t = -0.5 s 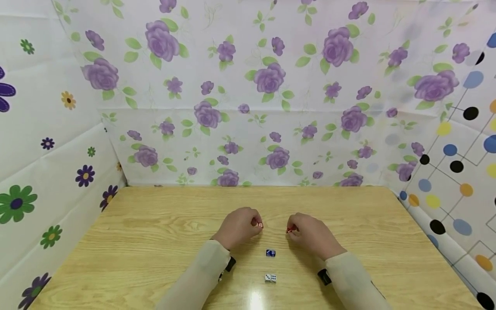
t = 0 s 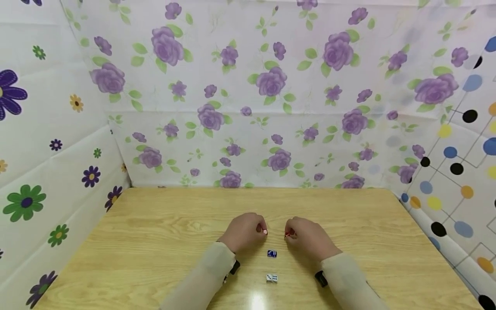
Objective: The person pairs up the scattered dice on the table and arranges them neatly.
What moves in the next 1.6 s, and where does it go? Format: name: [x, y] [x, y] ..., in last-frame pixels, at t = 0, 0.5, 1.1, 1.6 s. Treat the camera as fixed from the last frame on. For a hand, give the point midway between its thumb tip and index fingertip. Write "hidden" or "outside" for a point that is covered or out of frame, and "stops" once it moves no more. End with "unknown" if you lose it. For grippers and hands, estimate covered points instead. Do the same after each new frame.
red die: [287, 234] [278, 235] stops

